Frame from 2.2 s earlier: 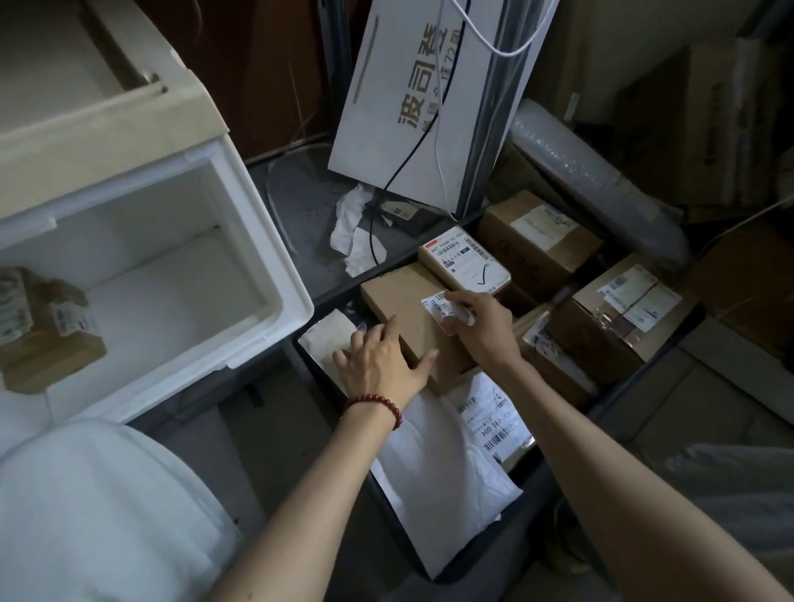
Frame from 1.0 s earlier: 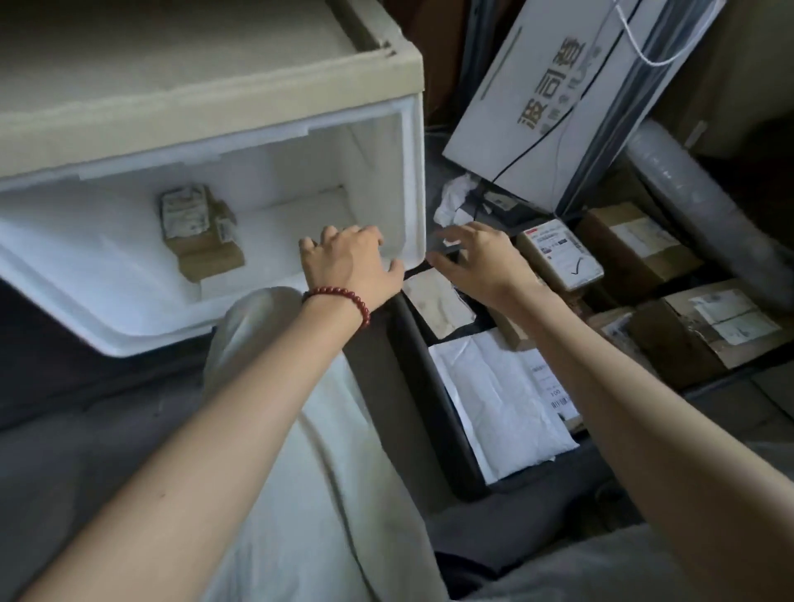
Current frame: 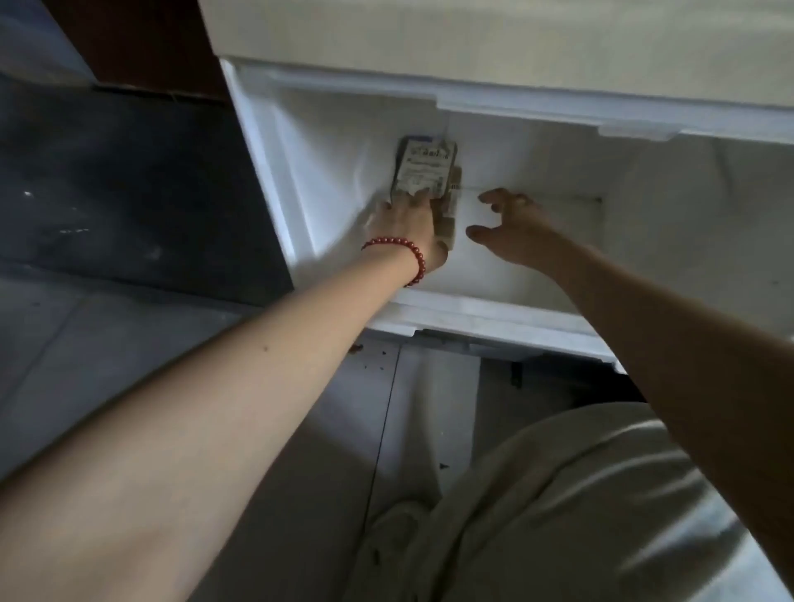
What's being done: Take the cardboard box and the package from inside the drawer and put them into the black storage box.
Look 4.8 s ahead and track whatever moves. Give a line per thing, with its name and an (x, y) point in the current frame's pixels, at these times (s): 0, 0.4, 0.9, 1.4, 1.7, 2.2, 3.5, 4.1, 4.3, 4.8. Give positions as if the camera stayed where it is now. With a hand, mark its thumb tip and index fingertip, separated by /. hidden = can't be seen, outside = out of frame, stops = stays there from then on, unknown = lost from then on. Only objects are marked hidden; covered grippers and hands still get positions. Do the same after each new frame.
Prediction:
small taped parcel with blue-marked label: (424, 171) (424, 171) (433, 173) (461, 202) (496, 223) (691, 295) (784, 482) outside outside outside
left hand: (442, 240)/(424, 192) (442, 213)/(404, 179) (441, 200)/(421, 197) (447, 197)/(434, 216) (498, 178)/(481, 229) (780, 251)/(650, 307) outside/(772, 440) outside outside outside
right hand: (465, 226)/(481, 194) (443, 217)/(463, 188) (448, 206)/(447, 201) (458, 207)/(459, 216) (506, 218)/(498, 228) outside/(721, 305) outside outside outside outside

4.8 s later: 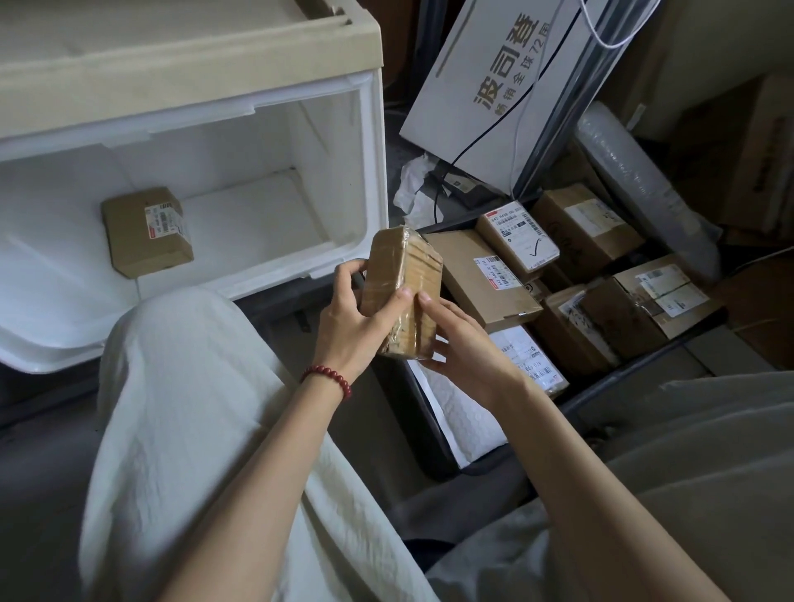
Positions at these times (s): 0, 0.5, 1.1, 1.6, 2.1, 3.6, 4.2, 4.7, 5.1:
small taped parcel with blue-marked label: (403, 292) (415, 300) (387, 298) (415, 306) (501, 292) (579, 269) (573, 273) stops
left hand: (406, 289)/(379, 269) (406, 295)/(382, 283) (415, 296)/(365, 280) (417, 295)/(386, 255) (498, 308)/(485, 269) (571, 274)/(569, 240) (579, 285)/(558, 244) (570, 280)/(558, 249) (462, 262)/(450, 243)
right hand: (418, 297)/(408, 295) (424, 290)/(421, 289) (416, 313)/(415, 285) (429, 311)/(439, 289) (512, 313)/(533, 299) (572, 278)/(594, 282) (587, 290)/(591, 293) (590, 285)/(594, 293) (491, 273)/(508, 255)

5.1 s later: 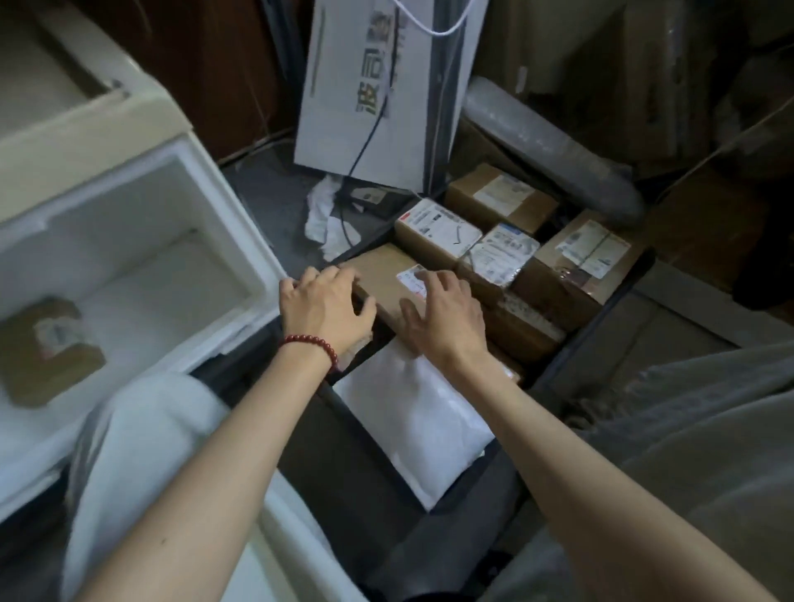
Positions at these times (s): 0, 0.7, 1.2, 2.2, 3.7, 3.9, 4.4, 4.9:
flat cardboard box with red-marked label: (50, 350) (50, 350) (50, 350) (52, 342) (179, 317) (246, 295) (314, 312) (328, 321)
left hand: (371, 292)/(357, 274) (7, 442)/outside (39, 393)/outside (78, 348)/outside (135, 403)/(2, 343) (216, 397)/(104, 304) (293, 380)/(252, 316) (303, 376)/(265, 327)
right hand: (404, 294)/(419, 269) (38, 379)/(62, 322) (62, 374)/(68, 332) (117, 359)/(110, 334) (200, 297)/(211, 315) (272, 285)/(284, 279) (339, 355)/(348, 271) (363, 342)/(359, 271)

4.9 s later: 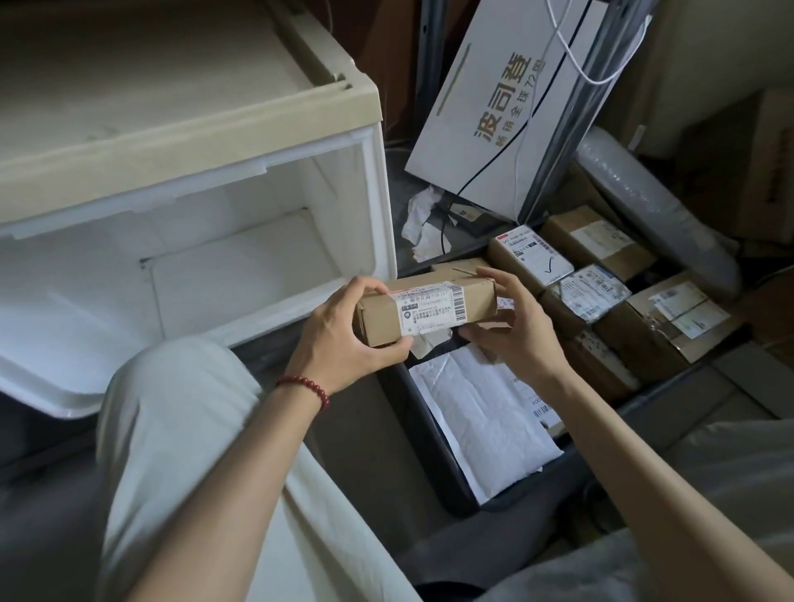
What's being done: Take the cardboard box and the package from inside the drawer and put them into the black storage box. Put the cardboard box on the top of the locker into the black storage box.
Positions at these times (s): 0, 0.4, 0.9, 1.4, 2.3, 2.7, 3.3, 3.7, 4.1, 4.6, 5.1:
flat cardboard box with red-marked label: (427, 308) (430, 290) (427, 287) (426, 302) (477, 308) (570, 338) (612, 359) (609, 366) (606, 368) (596, 377) (596, 377)
left hand: (414, 342)/(389, 294) (404, 312)/(365, 254) (407, 350)/(382, 254) (386, 330)/(386, 283) (442, 318)/(430, 288) (530, 404)/(527, 304) (579, 408)/(576, 342) (574, 403)/(572, 349) (579, 394)/(571, 344) (546, 358)/(538, 323) (289, 208)/(268, 147)
right hand: (461, 331)/(474, 268) (467, 306)/(479, 274) (473, 289)/(481, 282) (483, 277)/(467, 295) (524, 294)/(531, 288) (601, 322)/(621, 320) (616, 352)/(669, 346) (611, 360)/(661, 358) (612, 367)/(651, 353) (577, 330)/(602, 310) (353, 98)/(383, 50)

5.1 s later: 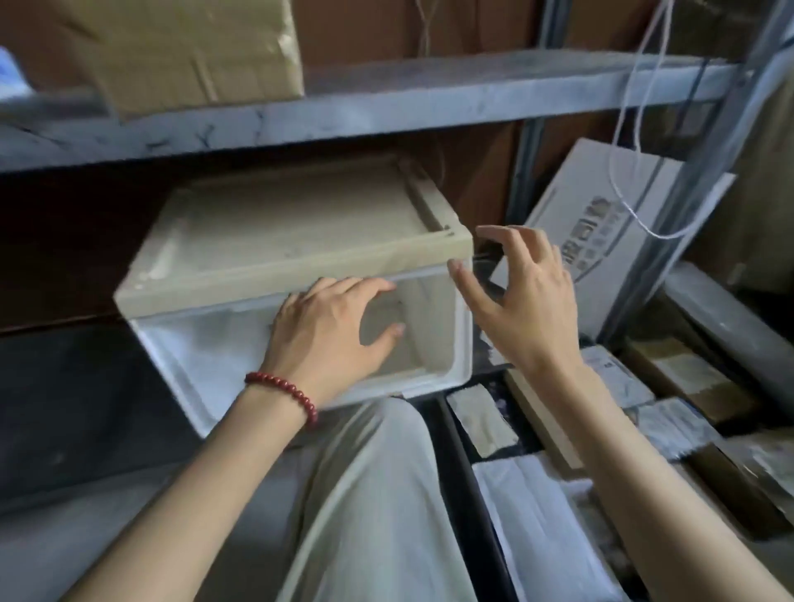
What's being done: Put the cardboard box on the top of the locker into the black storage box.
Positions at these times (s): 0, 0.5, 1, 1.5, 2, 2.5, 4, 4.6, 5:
larger taped cardboard box with white label: (186, 50) (186, 50) (189, 28) outside (378, 189) (437, 314) (452, 382) (447, 385) (438, 393)
left hand: (404, 321)/(397, 281) (118, 11)/outside (154, 41)/outside outside (345, 250)/(293, 177) (391, 338)/(352, 294) (414, 420)/(385, 374) (411, 417)/(383, 374) (419, 420)/(387, 356)
right hand: (455, 261)/(479, 232) (210, 20)/outside (217, 33)/outside outside (418, 240)/(486, 132) (461, 375)/(517, 306) (493, 384)/(501, 379) (491, 390)/(509, 378) (491, 405)/(502, 396)

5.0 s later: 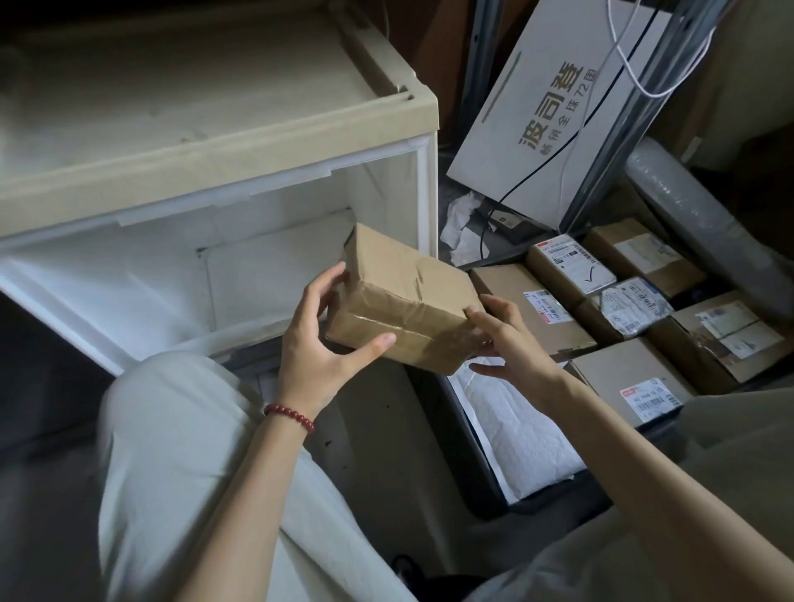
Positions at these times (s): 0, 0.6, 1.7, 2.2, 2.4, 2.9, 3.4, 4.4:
larger taped cardboard box with white label: (407, 302) (400, 290) (500, 290) (572, 268) (566, 264) (575, 264) (578, 265) (601, 270)
left hand: (391, 335)/(343, 265) (390, 346)/(324, 271) (445, 308)/(422, 267) (517, 259)/(498, 231) (514, 253)/(495, 216) (541, 268)/(510, 230) (550, 261)/(532, 240) (455, 250)/(444, 220)
right hand: (466, 307)/(476, 297) (444, 347)/(485, 263) (538, 305)/(546, 303) (586, 310)/(643, 290) (566, 312)/(626, 288) (550, 321)/(625, 279) (555, 321)/(611, 277) (480, 251)/(501, 209)

